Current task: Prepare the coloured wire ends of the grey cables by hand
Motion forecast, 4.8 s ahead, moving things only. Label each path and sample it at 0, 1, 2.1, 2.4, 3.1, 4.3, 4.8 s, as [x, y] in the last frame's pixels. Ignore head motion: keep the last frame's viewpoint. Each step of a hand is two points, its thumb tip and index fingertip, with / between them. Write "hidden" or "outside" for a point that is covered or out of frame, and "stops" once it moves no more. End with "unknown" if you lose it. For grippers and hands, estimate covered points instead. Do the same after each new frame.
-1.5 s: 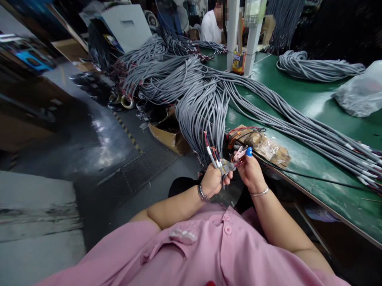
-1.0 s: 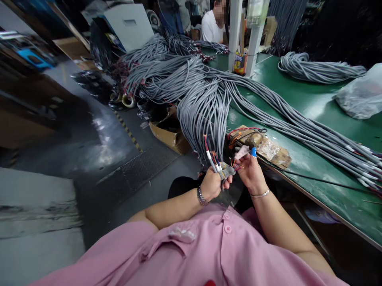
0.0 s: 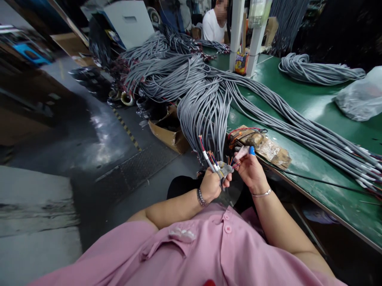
left hand: [229, 167]/[229, 171] [232, 166]/[231, 169] [231, 173]/[230, 181] [233, 177]/[231, 183] [226, 168]/[226, 173] [236, 167]/[234, 171] [235, 169]/[233, 174]
right hand: [252, 149]/[241, 153] [254, 149]/[242, 155] [236, 172]/[235, 172] [230, 170]/[231, 174] [232, 167]/[233, 169] [248, 149]/[241, 154] [252, 149]/[240, 155]

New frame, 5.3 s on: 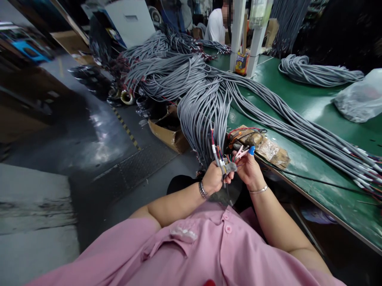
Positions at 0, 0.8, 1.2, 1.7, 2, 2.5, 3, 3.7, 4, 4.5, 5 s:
right hand: [249, 148]/[238, 153] [248, 150]/[242, 153] [250, 147]/[240, 152] [254, 148]/[240, 153] [248, 151]/[241, 154] [249, 148]/[241, 154] [237, 168]/[235, 166] [236, 167]/[236, 169] [236, 168]/[236, 170] [249, 148]/[241, 153] [253, 152]/[241, 156]

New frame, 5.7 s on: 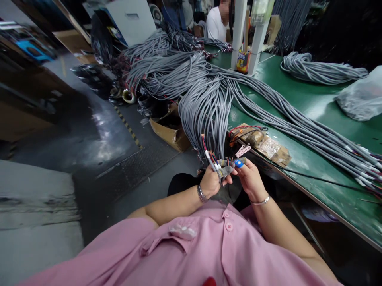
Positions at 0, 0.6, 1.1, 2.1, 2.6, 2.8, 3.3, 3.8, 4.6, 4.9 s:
bunch of grey cables with coloured wire ends: [215, 166] [214, 160] [213, 163] [217, 174] [190, 178] [180, 174] [181, 168] [216, 177] [211, 168] [212, 170]
single grey cable: hidden hidden hidden hidden [233, 186] [234, 185] [219, 189] hidden hidden hidden
left hand: [232, 168]/[232, 167] [232, 162]/[232, 160] [230, 164]/[230, 163] [229, 191]/[235, 176] [208, 180]/[213, 174] [195, 172]/[202, 171] [194, 167]/[198, 167] [234, 182]/[235, 187] [226, 169]/[224, 175] [227, 171]/[223, 176]
right hand: [237, 163]/[237, 166] [249, 146]/[241, 153] [255, 151]/[242, 156] [221, 183]/[221, 173] [250, 175]/[250, 169] [257, 174]/[257, 171] [232, 181]/[231, 174] [239, 176]/[239, 175] [231, 171]/[232, 171] [227, 169]/[227, 167]

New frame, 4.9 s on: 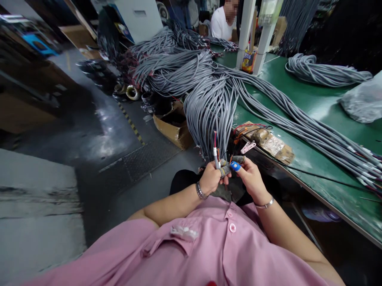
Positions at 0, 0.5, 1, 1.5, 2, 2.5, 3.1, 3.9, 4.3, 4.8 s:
bunch of grey cables with coloured wire ends: [218, 164] [218, 163] [219, 164] [217, 161] [226, 155] [228, 155] [224, 157] stops
left hand: [233, 166]/[229, 171] [233, 165]/[229, 171] [234, 167]/[229, 173] [231, 164]/[227, 169] [238, 159]/[236, 164] [238, 161]/[238, 165] [238, 161]/[236, 166] [239, 160]/[237, 164] stops
right hand: [233, 164]/[232, 162] [236, 162]/[235, 165] [235, 161]/[234, 164] [254, 157]/[243, 160] [257, 143]/[245, 149] [253, 143]/[247, 147] [254, 146]/[247, 148] [258, 144]/[247, 148] [256, 145]/[247, 147] [253, 143]/[246, 146]

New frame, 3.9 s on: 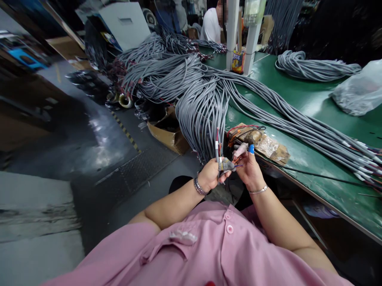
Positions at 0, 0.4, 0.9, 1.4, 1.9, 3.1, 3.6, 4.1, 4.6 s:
bunch of grey cables with coloured wire ends: [218, 160] [215, 162] [217, 160] [215, 164] [217, 162] [218, 170] [212, 165] stops
left hand: [232, 164]/[231, 168] [229, 166]/[229, 169] [230, 164]/[230, 167] [229, 167]/[228, 170] [231, 163]/[231, 166] [233, 172]/[228, 177] [225, 165]/[224, 169] [226, 166]/[224, 170] [228, 167]/[225, 173]
right hand: [251, 146]/[241, 151] [249, 148]/[241, 150] [247, 146]/[240, 148] [248, 148]/[240, 151] [247, 146]/[241, 148] [232, 167]/[232, 169] [232, 168]/[233, 170] [232, 165]/[231, 167] [233, 165]/[233, 167]

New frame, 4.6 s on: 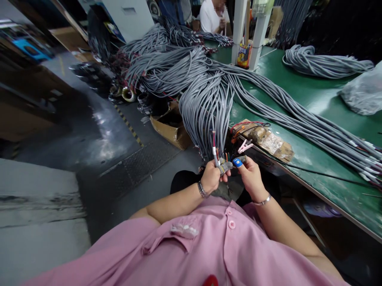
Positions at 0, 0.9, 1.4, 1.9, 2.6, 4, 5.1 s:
bunch of grey cables with coloured wire ends: [217, 161] [223, 154] [222, 155] [218, 158] [222, 153] [222, 155] [221, 157]
left hand: [231, 163]/[228, 169] [236, 158]/[233, 163] [235, 160]/[232, 164] [232, 162]/[229, 167] [233, 157]/[233, 161] [237, 157]/[234, 162] [234, 158]/[231, 162]
right hand: [236, 161]/[236, 163] [254, 142]/[242, 148] [254, 141]/[245, 149] [253, 143]/[244, 147] [252, 142]/[245, 148] [251, 144]/[245, 145] [249, 145]/[243, 151]

